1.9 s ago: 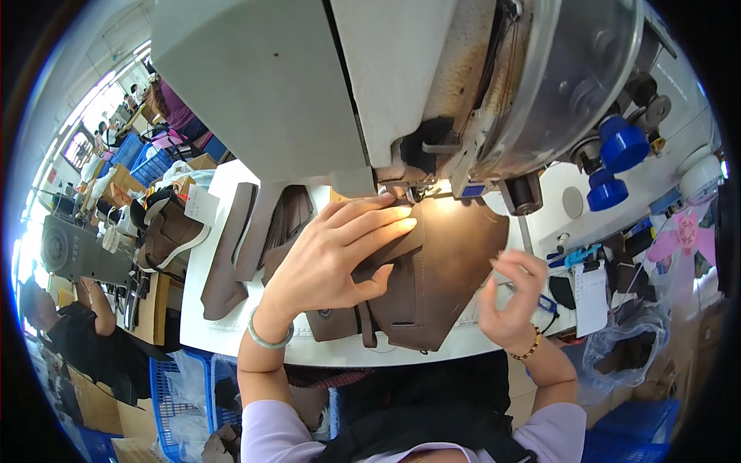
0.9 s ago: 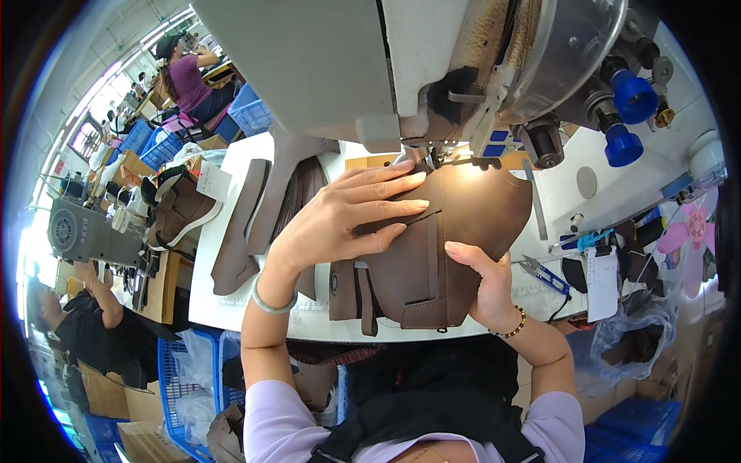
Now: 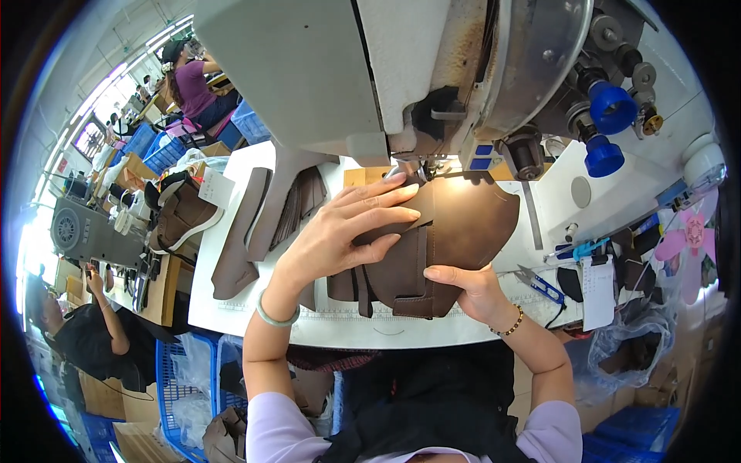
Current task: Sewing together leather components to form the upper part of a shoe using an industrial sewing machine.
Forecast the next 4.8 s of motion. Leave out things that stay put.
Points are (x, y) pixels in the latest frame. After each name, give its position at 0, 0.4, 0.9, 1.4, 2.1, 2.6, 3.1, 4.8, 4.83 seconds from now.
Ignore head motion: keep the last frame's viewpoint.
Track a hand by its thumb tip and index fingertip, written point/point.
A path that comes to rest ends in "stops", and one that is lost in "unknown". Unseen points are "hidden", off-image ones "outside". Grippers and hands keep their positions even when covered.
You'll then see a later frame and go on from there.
left hand: (384, 239)/(408, 213) (386, 241)/(413, 215) (384, 242)/(414, 218) (386, 239)/(413, 222) (388, 236)/(412, 220) (384, 237)/(411, 213) (383, 238)/(407, 217) (390, 231)/(362, 178) (390, 232)/(361, 178)
right hand: (430, 274)/(425, 238) (430, 272)/(425, 247) (437, 260)/(432, 234) (435, 262)/(431, 234) (433, 262)/(427, 238) (433, 256)/(427, 229) (432, 259)/(427, 229) (435, 244)/(428, 224) (436, 243)/(428, 224)

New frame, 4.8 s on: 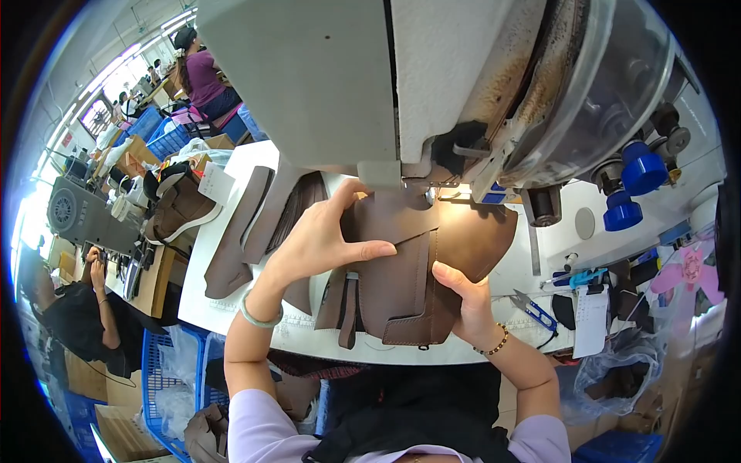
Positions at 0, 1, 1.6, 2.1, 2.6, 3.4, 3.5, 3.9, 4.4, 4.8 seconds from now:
left hand: (392, 251)/(367, 192) (363, 262)/(418, 241) (369, 251)/(413, 226) (385, 251)/(419, 228) (383, 254)/(418, 231) (384, 245)/(418, 222) (384, 243)/(418, 221) (385, 237)/(417, 215) (386, 233)/(414, 211) (388, 237)/(407, 206)
right hand: (437, 266)/(430, 245) (439, 267)/(429, 244) (440, 267)/(434, 246) (439, 268)/(433, 245) (436, 270)/(432, 245) (436, 260)/(432, 238) (436, 259)/(432, 236) (436, 254)/(431, 230) (436, 268)/(426, 242) (479, 273)/(473, 252)

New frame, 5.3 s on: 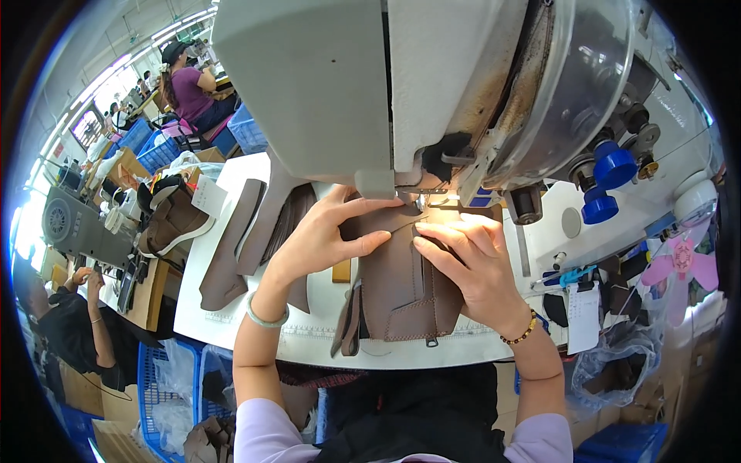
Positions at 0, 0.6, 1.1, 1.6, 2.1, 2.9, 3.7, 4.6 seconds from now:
left hand: (383, 241)/(388, 201) (379, 242)/(397, 215) (379, 243)/(398, 218) (378, 242)/(402, 218) (377, 242)/(400, 218) (380, 243)/(402, 223) (379, 239)/(401, 215) (379, 235)/(399, 213)
right hand: (438, 271)/(421, 243) (437, 269)/(425, 244) (434, 272)/(427, 257) (434, 272)/(425, 256) (435, 271)/(426, 257) (443, 276)/(429, 254) (440, 269)/(428, 246) (443, 267)/(430, 244)

